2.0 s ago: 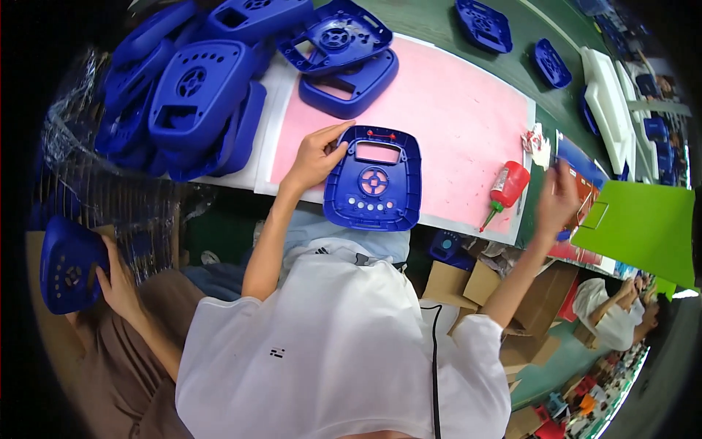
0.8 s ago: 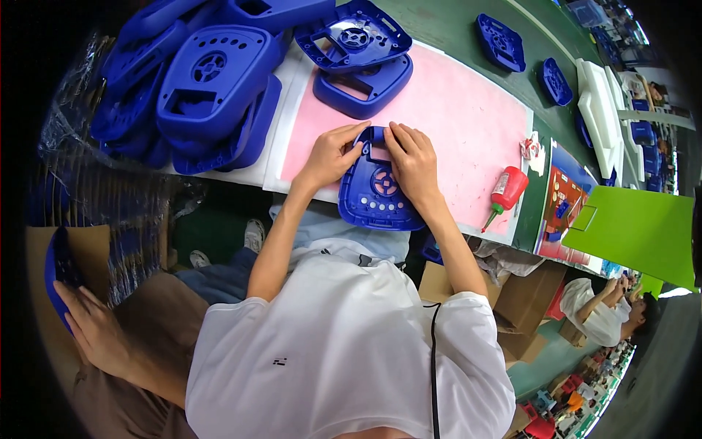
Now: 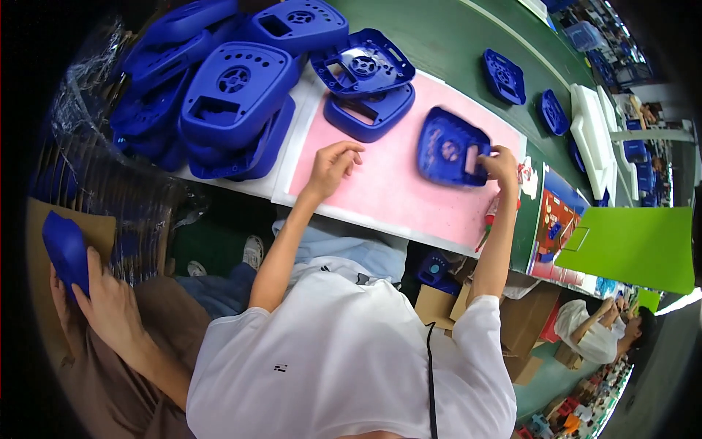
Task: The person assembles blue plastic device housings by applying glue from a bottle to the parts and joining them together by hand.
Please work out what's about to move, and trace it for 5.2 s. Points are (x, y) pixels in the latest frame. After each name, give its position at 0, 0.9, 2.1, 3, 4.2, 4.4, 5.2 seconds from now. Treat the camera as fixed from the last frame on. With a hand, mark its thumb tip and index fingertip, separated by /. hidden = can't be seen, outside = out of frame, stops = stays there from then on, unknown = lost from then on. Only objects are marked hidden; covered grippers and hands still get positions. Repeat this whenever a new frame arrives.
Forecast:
blue plastic housing shell: (452, 148) (506, 78) stops
blue plastic housing shell: (363, 64) (447, 153) (413, 198) (415, 198) (420, 202) (416, 201) (418, 197)
red glue bottle with green nozzle: (493, 211) (493, 211) (468, 175) (484, 185) (496, 202) (505, 205) (505, 205)
left hand: (354, 151)/(365, 150) (373, 150)/(374, 140) (381, 177)/(388, 161) (379, 175)/(387, 160) (373, 172)/(379, 161) (369, 172)/(374, 161) (378, 176)/(385, 161)
right hand: (481, 157)/(489, 151) (448, 179)/(451, 185) (464, 170)/(476, 165) (478, 177)/(491, 175) (491, 187)/(493, 210) (548, 207)/(544, 215) (487, 179)/(488, 160)

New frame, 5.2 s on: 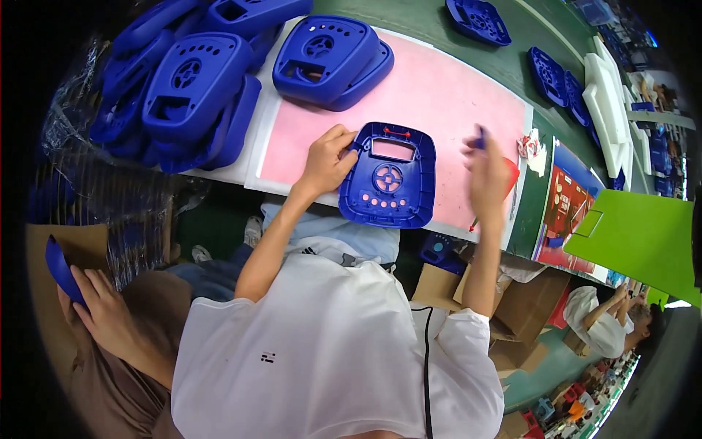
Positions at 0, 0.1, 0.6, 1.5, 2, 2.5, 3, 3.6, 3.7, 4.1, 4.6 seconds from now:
blue plastic housing shell: (387, 176) (385, 175) (373, 173) (379, 170) (383, 173) (401, 168) outside stops
blue plastic housing shell: hidden hidden hidden (341, 40) (341, 40) (341, 40) (341, 40) (447, 37) (454, 102) (387, 168) (393, 172)
red glue bottle with green nozzle: (509, 176) (509, 176) (509, 176) (509, 176) (509, 176) (509, 176) (509, 176) (509, 176) (509, 176) (509, 176) (497, 151)
small blue plastic insert: (480, 137) (415, 124) (378, 133) (379, 130) (378, 132) hidden hidden hidden hidden hidden hidden
left hand: (355, 153)/(362, 136) (356, 153)/(364, 135) (358, 153)/(365, 136) (356, 152)/(364, 137) (356, 151)/(364, 136) (340, 135)/(355, 128) (339, 138)/(353, 141) (324, 128)/(337, 122) (325, 129)/(336, 114) (352, 147)/(355, 126) (359, 148)/(363, 132)
right hand: (480, 152)/(480, 130) (426, 144)/(423, 118) (399, 145)/(389, 119) (392, 140)/(384, 119) (392, 144)/(384, 123) (428, 134)/(428, 105) (420, 58)/(429, 37) (477, 78)/(488, 54) (486, 123)/(489, 117) (483, 153)/(504, 166) (507, 146)/(491, 141)

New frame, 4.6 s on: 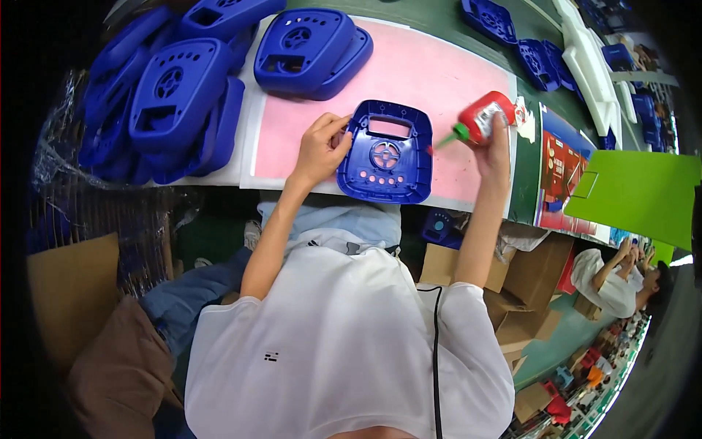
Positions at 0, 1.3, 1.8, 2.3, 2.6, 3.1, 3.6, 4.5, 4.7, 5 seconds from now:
red glue bottle with green nozzle: (485, 119) (446, 114) (444, 113) (473, 126) (465, 124) (480, 125) (475, 113) (485, 120) stops
small blue plastic insert: (555, 206) (555, 206) (555, 206) (555, 206) (555, 206) (555, 206) (555, 206) (560, 201) (564, 177) (388, 110)
right hand: (495, 112)/(477, 110) (435, 111)/(450, 105) (436, 108)/(447, 103) (471, 120)/(476, 117) (455, 118)/(470, 113) (487, 118)/(478, 113) (468, 96)/(477, 117) (557, 204)/(562, 204) (555, 183)/(562, 179) (415, 126)/(404, 103)

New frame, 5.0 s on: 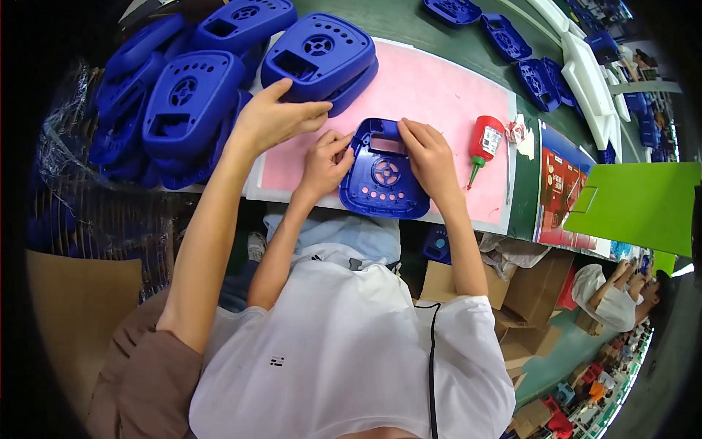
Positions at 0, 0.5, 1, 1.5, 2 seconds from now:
blue plastic housing shell: (385, 170) (382, 172) (387, 167) (382, 169) (414, 36)
left hand: (351, 151)/(355, 135) (350, 151)/(356, 135) (355, 147)/(361, 131) (348, 142)/(355, 130) (331, 136)/(340, 138)
right hand: (418, 145)/(407, 123) (398, 144)/(391, 122) (395, 130)/(386, 109) (380, 138)/(381, 120) (435, 48)/(437, 48)

